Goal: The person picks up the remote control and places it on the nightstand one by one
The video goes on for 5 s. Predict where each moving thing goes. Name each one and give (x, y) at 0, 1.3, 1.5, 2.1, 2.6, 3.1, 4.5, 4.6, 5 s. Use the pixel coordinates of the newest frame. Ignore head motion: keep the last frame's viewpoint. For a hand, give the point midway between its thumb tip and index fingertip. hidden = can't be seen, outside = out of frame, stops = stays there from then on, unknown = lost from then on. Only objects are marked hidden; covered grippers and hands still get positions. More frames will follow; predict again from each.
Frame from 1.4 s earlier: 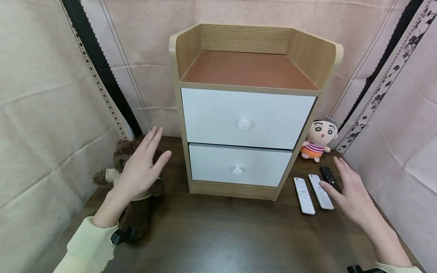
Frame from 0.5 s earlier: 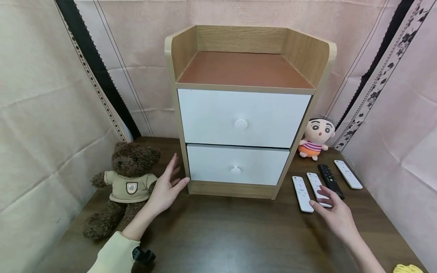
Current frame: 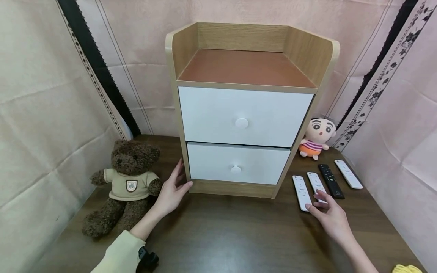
white remote control: (302, 193) (302, 193) (302, 193) (302, 193) (304, 194) (307, 194) (338, 161) (341, 158) (350, 143)
right hand: (309, 197) (306, 202) (305, 202) (303, 202) (307, 205) (312, 204) (346, 177) (348, 175) (357, 166)

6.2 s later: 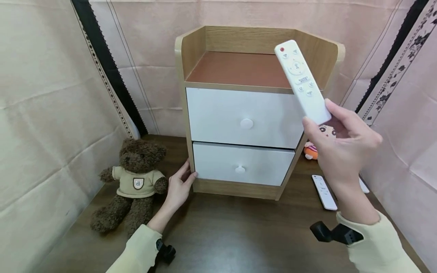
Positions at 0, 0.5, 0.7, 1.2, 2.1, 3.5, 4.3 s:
white remote control: (302, 82) (273, 58) (256, 55) (232, 52) (225, 67) (219, 68) (219, 68)
right hand: (316, 108) (282, 80) (266, 72) (238, 64) (223, 80) (300, 83) (373, 148)

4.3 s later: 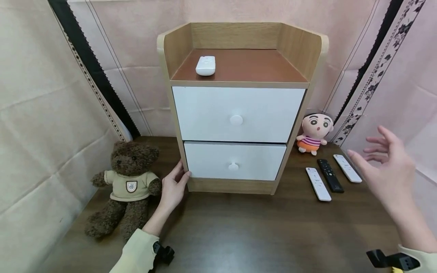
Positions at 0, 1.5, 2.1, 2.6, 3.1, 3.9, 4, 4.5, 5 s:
white remote control: (318, 184) (318, 184) (318, 184) (318, 184) (318, 184) (320, 185) (320, 185) (325, 173) (332, 158)
right hand: (361, 138) (325, 189) (325, 190) (322, 192) (321, 192) (325, 193) (326, 193) (331, 184) (337, 170)

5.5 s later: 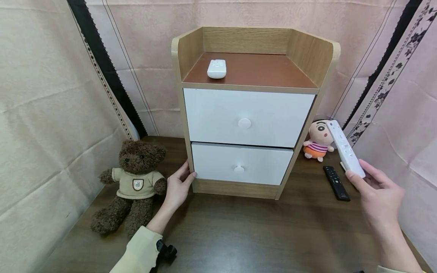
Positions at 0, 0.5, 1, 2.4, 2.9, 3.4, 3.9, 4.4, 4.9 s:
white remote control: (345, 149) (353, 133) (349, 117) (266, 48) (255, 57) (247, 66) (244, 67) (240, 67) (240, 68)
right hand: (351, 167) (359, 156) (357, 143) (274, 62) (258, 65) (250, 70) (244, 71) (238, 71) (259, 70)

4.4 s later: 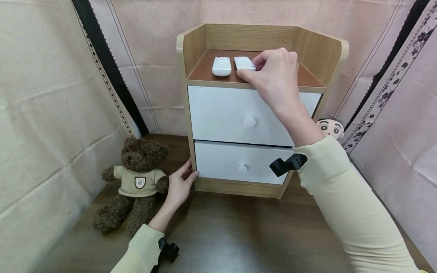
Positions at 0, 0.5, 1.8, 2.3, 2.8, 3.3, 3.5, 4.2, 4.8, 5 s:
right hand: (244, 69) (265, 68) (362, 146) (356, 169) (353, 183) (350, 188) (349, 188) (344, 192) stops

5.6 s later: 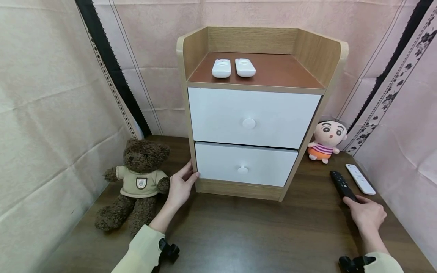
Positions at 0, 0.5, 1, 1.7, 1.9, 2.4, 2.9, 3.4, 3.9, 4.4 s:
black remote control: (343, 187) (341, 180) (349, 165) (361, 142) (365, 135) (367, 123) (340, 96) (301, 67) (285, 52) (273, 52)
right hand: (350, 196) (348, 190) (356, 178) (374, 160) (379, 155) (381, 148) (354, 121) (314, 86) (294, 68) (276, 62)

